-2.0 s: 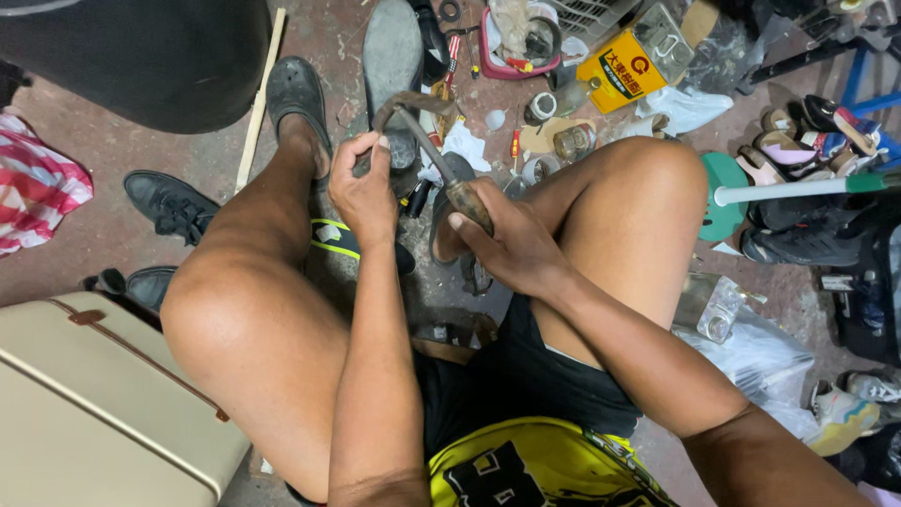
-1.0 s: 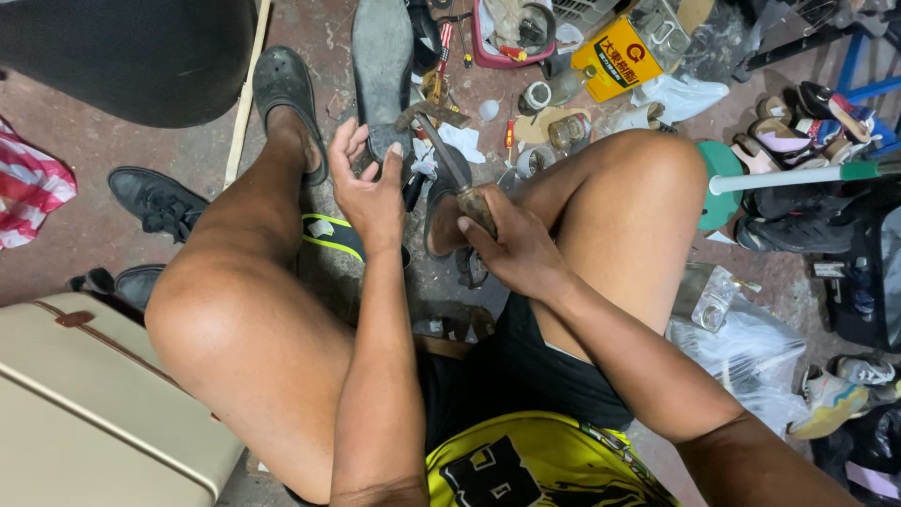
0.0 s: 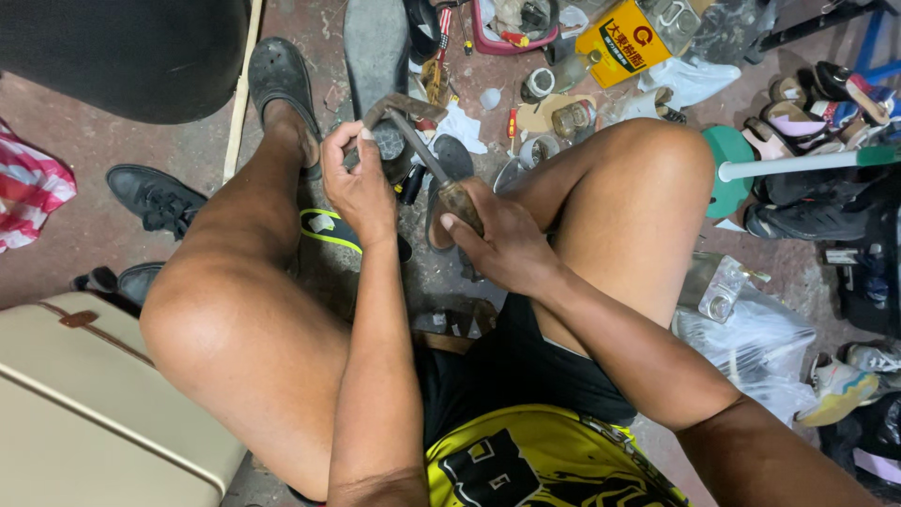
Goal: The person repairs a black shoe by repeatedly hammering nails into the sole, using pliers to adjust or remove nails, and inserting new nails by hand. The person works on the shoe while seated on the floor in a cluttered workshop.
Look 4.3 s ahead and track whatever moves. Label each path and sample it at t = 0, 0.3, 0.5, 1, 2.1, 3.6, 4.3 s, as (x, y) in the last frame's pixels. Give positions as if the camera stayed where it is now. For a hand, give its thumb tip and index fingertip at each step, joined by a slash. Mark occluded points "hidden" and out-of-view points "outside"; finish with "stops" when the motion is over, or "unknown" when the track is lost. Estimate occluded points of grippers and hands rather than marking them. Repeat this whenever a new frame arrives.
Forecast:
wooden-handled cobbler's hammer: (425, 155) (419, 154) (432, 149) (419, 152) (416, 161) (711, 183) (538, 307)
black heeled shoe with grey sole: (376, 63) (377, 64) (377, 70) (377, 63) (375, 71) (361, 59) (411, 31)
left hand: (367, 137)/(360, 128) (366, 135)/(360, 127) (366, 136)/(361, 128) (367, 131)/(361, 124) (381, 143)/(358, 127) (357, 144)/(353, 139) (357, 75)/(387, 88)
right hand: (446, 218)/(453, 190) (439, 218)/(447, 190) (445, 217)/(448, 193) (436, 214)/(445, 187) (435, 219)/(445, 194) (685, 217)/(681, 203) (562, 328)/(559, 316)

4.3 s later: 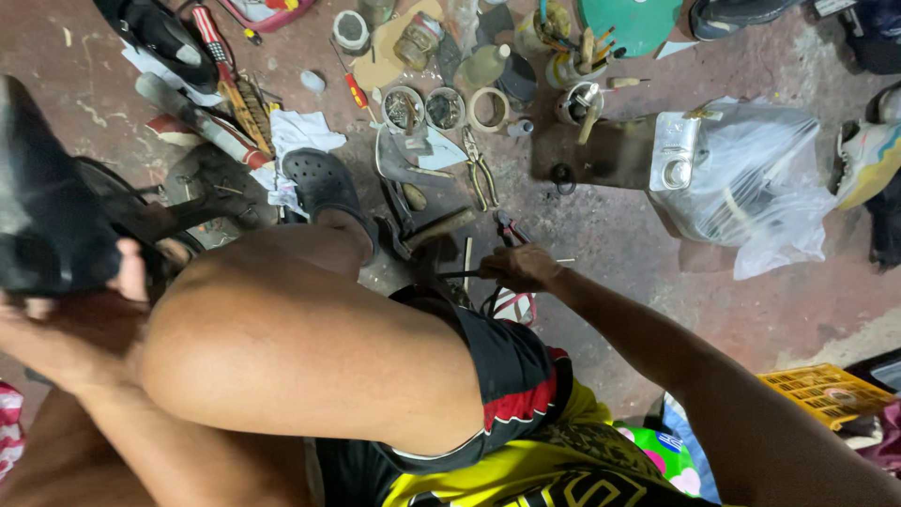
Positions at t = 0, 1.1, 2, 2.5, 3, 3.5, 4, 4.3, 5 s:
black heeled shoe with grey sole: (42, 197) outside outside outside outside outside outside outside outside
red and black cutting pliers: (510, 232) (495, 244) outside outside outside outside outside outside outside
left hand: (11, 302)/(86, 260) (172, 425)/(1, 367) outside outside/(31, 428) outside outside outside outside/(11, 439) outside/(85, 405)
right hand: (494, 281)/(487, 270) (486, 244)/(501, 244) outside/(335, 495) outside/(348, 492) outside outside outside outside outside

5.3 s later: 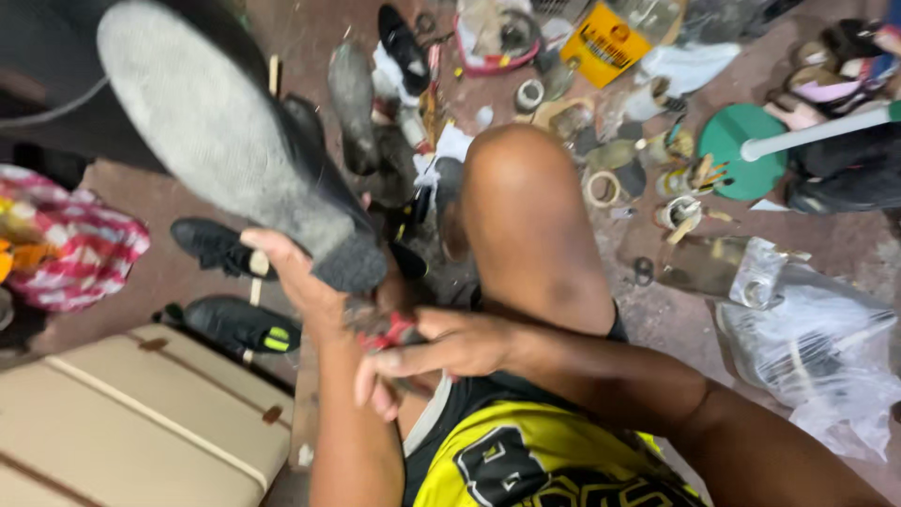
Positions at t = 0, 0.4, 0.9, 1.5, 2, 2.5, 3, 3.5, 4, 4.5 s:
black heeled shoe with grey sole: (239, 144) (246, 154) (233, 209) (360, 88) outside (332, 43) (350, 100) (346, 112) (337, 98) (323, 98)
red and black cutting pliers: (384, 331) (680, 178) (599, 251) (611, 296) stops
left hand: (251, 235)/(328, 197) (239, 242)/(293, 180) (174, 235)/(213, 168) (292, 138)/(357, 100) outside (292, 43)/(313, 53) (318, 132)/(344, 138) (319, 162)/(341, 159) (328, 160)/(344, 153) (374, 153)/(311, 141)
right hand: (381, 370)/(370, 406) (662, 197)/(619, 202) (594, 253)/(595, 263) (508, 197)/(476, 153) outside (349, 35)/(362, 54) (375, 127)/(379, 141) (374, 146)/(373, 159) (406, 127)/(401, 111) (628, 136)/(634, 116)

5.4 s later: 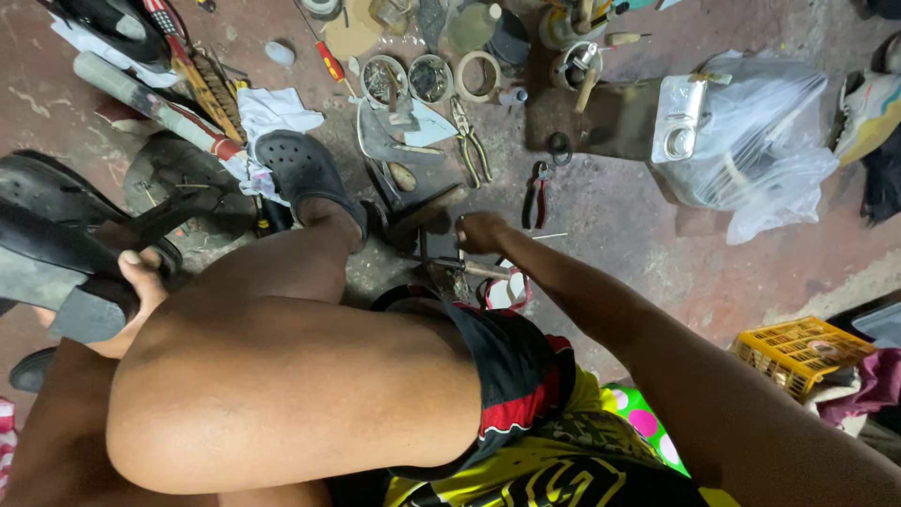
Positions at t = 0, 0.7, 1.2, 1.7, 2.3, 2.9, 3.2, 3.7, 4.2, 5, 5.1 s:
wooden-handled cobbler's hammer: (467, 266) (457, 251) (412, 277) (57, 392) (104, 359) (383, 186) (487, 221) (478, 257) (471, 235) stops
black heeled shoe with grey sole: (59, 268) outside outside outside (3, 261) outside outside (0, 305) outside outside outside
left hand: (90, 293)/(5, 314) (101, 278)/outside (86, 291)/outside (100, 286)/outside (113, 280)/outside (59, 343)/outside (40, 359)/(31, 350) (18, 395)/(29, 379) (102, 364)/outside (93, 357)/(15, 347) (92, 360)/(13, 349)
right hand: (461, 248)/(463, 236) (454, 259)/(456, 254) (325, 395)/(327, 332) (124, 481)/(103, 434) (134, 425)/(136, 378) (255, 386)/(277, 331) (481, 233)/(480, 213) (500, 276)/(493, 256) (376, 142)/(370, 124) (374, 87)/(380, 90) (365, 93)/(379, 94)

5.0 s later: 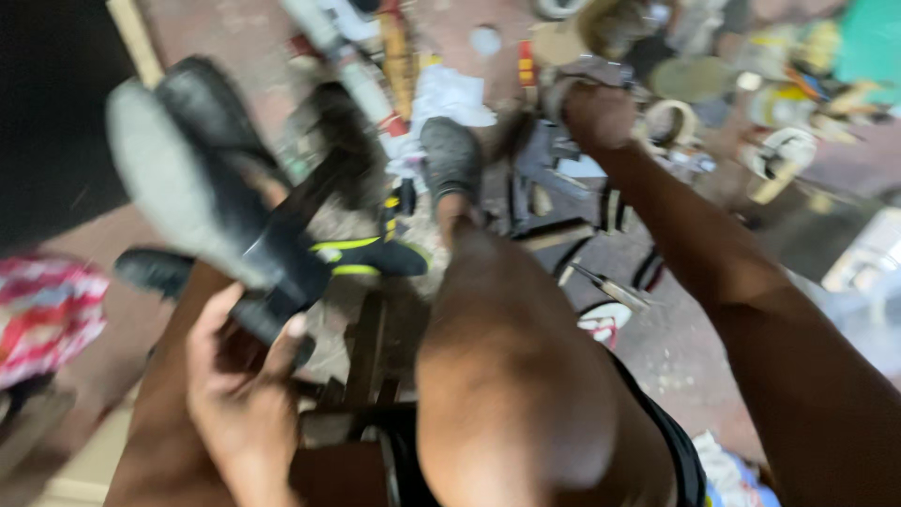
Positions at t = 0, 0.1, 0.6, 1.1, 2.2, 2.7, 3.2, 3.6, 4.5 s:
black heeled shoe with grey sole: (211, 204) (213, 209) (221, 203) (228, 206) (225, 206) (219, 209) (209, 200) (232, 216) (232, 216)
left hand: (301, 327)/(242, 293) (300, 330)/(242, 294) (312, 322)/(254, 286) (315, 321)/(259, 283) (309, 317)/(252, 285) (303, 317)/(249, 291) (303, 318)/(245, 288) (292, 379)/(187, 366) outside
right hand: (577, 104)/(580, 108) (566, 106)/(578, 113) (564, 97)/(574, 102) (566, 102)/(579, 105) (578, 111)/(574, 121) (583, 111)/(577, 123) (585, 121)/(567, 157) (599, 251)/(590, 264) outside

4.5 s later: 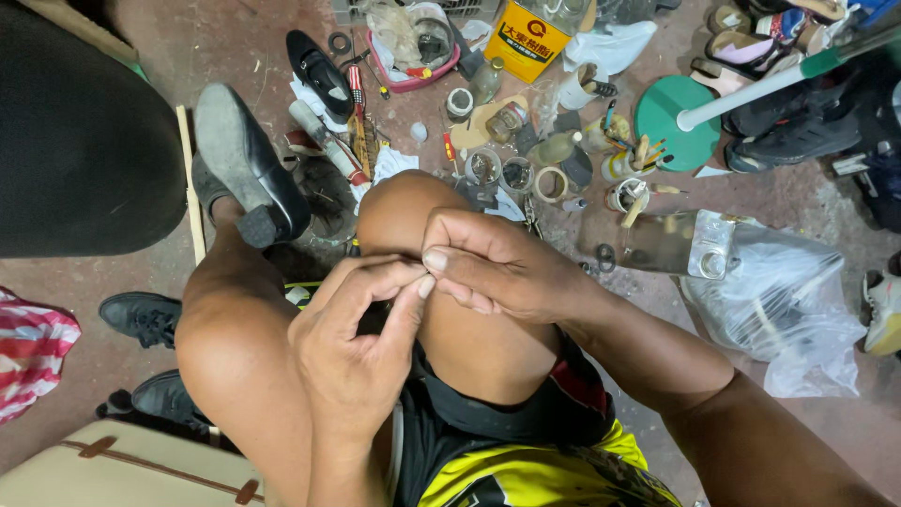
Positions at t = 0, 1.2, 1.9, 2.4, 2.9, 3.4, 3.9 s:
black heeled shoe with grey sole: (251, 165) (251, 165) (251, 165) (251, 165) (251, 165) (247, 167) (230, 154)
small shoe nail: (425, 268) (216, 224) (401, 336) (405, 347) (413, 339) (232, 219) (235, 204)
left hand: (427, 279)/(412, 265) (216, 232)/(219, 232) (398, 344)/(411, 342) (409, 358)/(396, 330) (408, 345)/(399, 333) (225, 218)/(229, 222) (229, 211)/(233, 216)
right hand: (435, 257)/(441, 279) (506, 112)/(493, 101) (412, 332)/(402, 329) (414, 338)/(412, 342) (412, 324)/(434, 306) (284, 243)/(279, 184) (272, 233)/(258, 185)

